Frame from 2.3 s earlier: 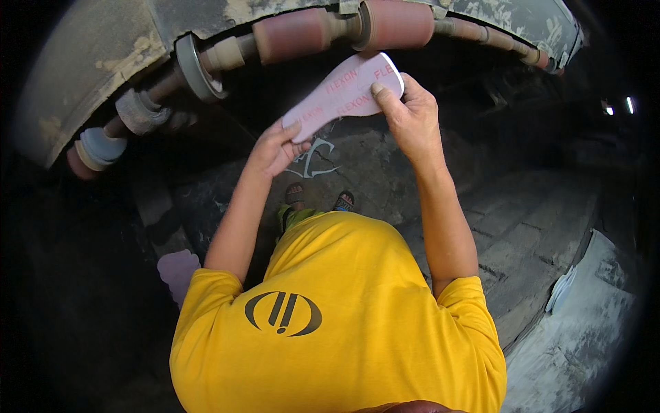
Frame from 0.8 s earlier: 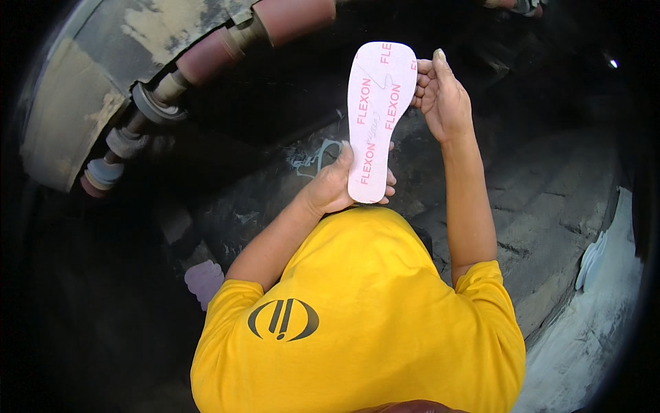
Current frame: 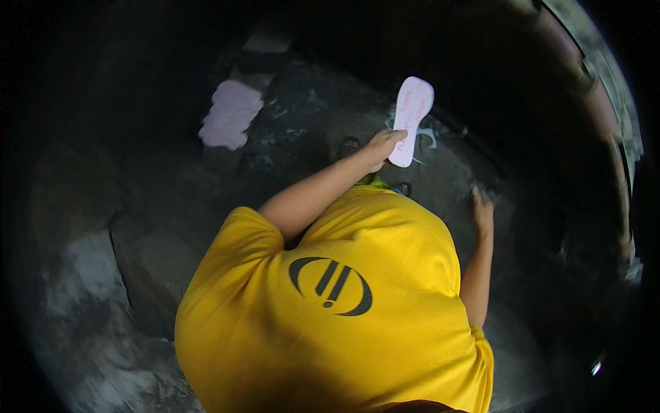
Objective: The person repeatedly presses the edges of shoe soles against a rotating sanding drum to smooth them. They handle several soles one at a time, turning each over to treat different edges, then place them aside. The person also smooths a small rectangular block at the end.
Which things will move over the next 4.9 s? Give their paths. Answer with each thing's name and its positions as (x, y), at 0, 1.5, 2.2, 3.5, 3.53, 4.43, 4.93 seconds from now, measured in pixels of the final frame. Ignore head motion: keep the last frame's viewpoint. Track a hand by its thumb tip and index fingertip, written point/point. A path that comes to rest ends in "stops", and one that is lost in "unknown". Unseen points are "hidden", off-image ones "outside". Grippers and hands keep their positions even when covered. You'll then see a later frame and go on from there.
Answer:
shoe sole, pink printed side and pale blue side: hidden hidden outside (594, 146) (594, 148) (558, 129) (550, 86)
left hand: (407, 133)/(408, 133) (447, 182)/(443, 181) (498, 205)/(492, 203) (573, 83)/(578, 87) (575, 87)/(580, 92) (533, 146)/(531, 149) (509, 64)/(513, 70)
right hand: (474, 187)/(475, 189) outside outside (611, 168)/(610, 169) (608, 176)/(607, 176) (588, 101)/(582, 106) (587, 94)/(582, 98)

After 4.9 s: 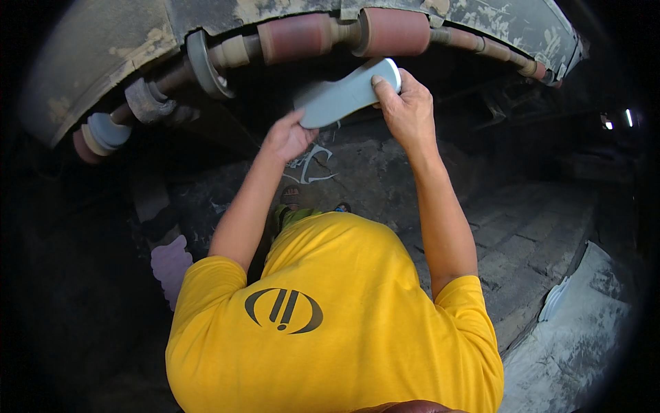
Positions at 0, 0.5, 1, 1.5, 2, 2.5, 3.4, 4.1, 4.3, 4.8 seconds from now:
shoe sole, pink printed side and pale blue side: (345, 95) (399, 77) (432, 128) (385, 132) (359, 111) (371, 82) (371, 109) (373, 83) (404, 91) (406, 123)
left hand: (302, 110)/(312, 103) (338, 58)/(344, 49) (397, 72)/(408, 71) (383, 101)/(390, 100) (344, 162)/(351, 150) (319, 85)/(328, 78) (326, 89)/(337, 81) (312, 55)/(315, 44) (342, 56)/(347, 43) (402, 79)/(411, 75)
right hand: (379, 78)/(379, 79) (434, 86)/(432, 86) (453, 189)/(457, 188) (393, 86)/(393, 89) (378, 67)/(380, 74) (398, 94)/(400, 96) (402, 133)/(408, 101) (402, 87)/(399, 82) (437, 102)/(433, 93) (406, 181)/(407, 175)

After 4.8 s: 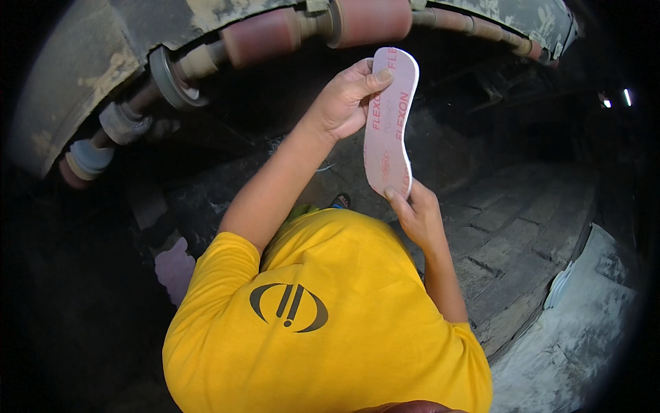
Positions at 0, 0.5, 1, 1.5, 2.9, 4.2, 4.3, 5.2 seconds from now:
shoe sole, pink printed side and pale blue side: (390, 122) (345, 135) (307, 86) (390, 110) (324, 92) (245, 239) (222, 256) hidden
left hand: (382, 73)/(393, 68) (343, 176)/(355, 160) (260, 103)/(271, 88) (330, 69)/(342, 50) (277, 109)/(287, 97) (252, 252)/(255, 246) (234, 265)/(235, 261) (294, 231)/(292, 231)
right hand: (393, 185)/(396, 177) (345, 69)/(350, 76) (340, 74)/(340, 74) (420, 173)/(425, 170) (354, 84)/(356, 84) (347, 229)/(353, 230) (347, 241)/(355, 238) (555, 247)/(558, 247)

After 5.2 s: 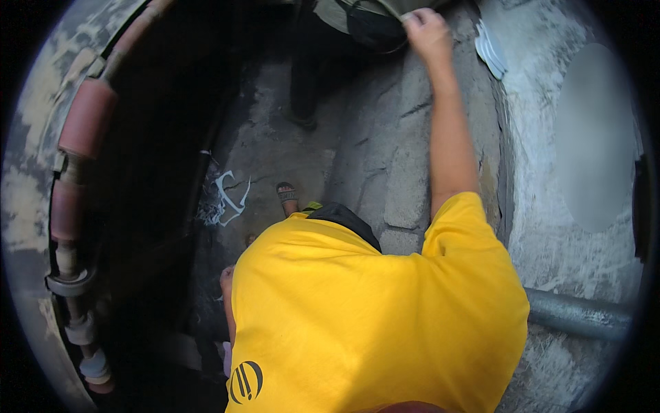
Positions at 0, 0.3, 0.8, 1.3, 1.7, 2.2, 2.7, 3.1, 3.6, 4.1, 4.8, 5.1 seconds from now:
stack of pale blue shoe soles: (490, 51) (487, 49) (327, 128) (170, 252) (227, 341) (280, 374) (204, 360) (201, 359) (208, 351) stops
shoe sole, pink printed side and pale blue side: hidden hidden hidden hidden hidden hidden hidden hidden (185, 378) (158, 289) (89, 177) (102, 177)
left hand: (233, 263)/(234, 264) (228, 263)/(229, 264) (214, 276)/(215, 278) (188, 316)/(194, 301) (226, 370)/(225, 359) (274, 398)/(278, 397) (211, 390)/(215, 391) (198, 383)/(208, 393) (181, 379)/(187, 374) (146, 302)/(144, 291) (77, 191)/(77, 180) (79, 189)/(79, 174)
right hand: (405, 19)/(412, 16) (481, 32)/(503, 38) (504, 37)/(505, 38) (187, 282)/(170, 273) (237, 362)/(228, 367) (236, 311)/(230, 307) (217, 333)/(214, 329) (218, 333)/(214, 328) (199, 370)/(187, 365) (161, 283)/(163, 270) (68, 193)/(74, 175) (99, 186)/(102, 173)

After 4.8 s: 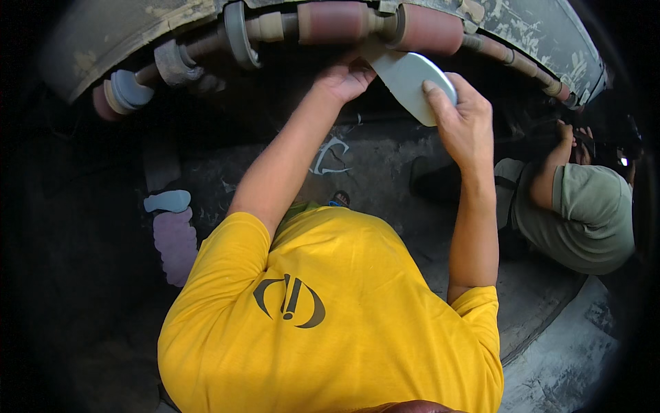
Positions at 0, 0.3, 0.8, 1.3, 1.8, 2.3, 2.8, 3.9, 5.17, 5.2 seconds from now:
shoe sole, pink printed side and pale blue side: (407, 81) (434, 118) (426, 133) (404, 135) (396, 94) (449, 108) (431, 125) (387, 93) (399, 82) (401, 82)
left hand: (360, 46)/(365, 40) (384, 62)/(394, 56) (426, 93)/(428, 84) (393, 175)/(399, 160) (356, 104)/(360, 97) (393, 73)/(398, 63) (431, 84)/(433, 78) (345, 98)/(352, 91) (338, 60)/(347, 52) (341, 57)/(349, 49)
right hand: (430, 83)/(433, 80) (460, 148)/(462, 142) (426, 145)/(432, 135) (415, 79)/(419, 87) (433, 96)/(432, 96) (474, 142)/(476, 136) (418, 175)/(423, 169) (412, 100)/(412, 99) (428, 85)/(423, 81) (431, 86)/(427, 82)

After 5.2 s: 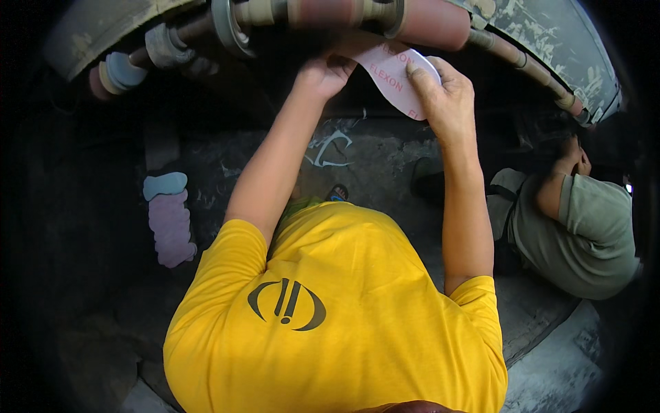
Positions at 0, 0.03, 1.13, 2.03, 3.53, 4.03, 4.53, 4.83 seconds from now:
shoe sole, pink printed side and pale blue side: (390, 69) (392, 69) (370, 103) (433, 102) (398, 64) (408, 135) (394, 147) (317, 188)
left hand: (329, 45)/(339, 38) (331, 42)/(342, 35) (349, 144)/(361, 134) (387, 46)/(398, 38) (344, 47)/(353, 40) (385, 63)/(417, 75) (365, 87)/(393, 94) (262, 185)/(267, 174)
right hand: (416, 69)/(413, 67) (420, 70)/(418, 68) (387, 47)/(390, 60) (459, 154)/(462, 154) (421, 92)/(425, 91) (402, 197)/(399, 187) (392, 196)/(387, 187) (356, 176)/(354, 178)

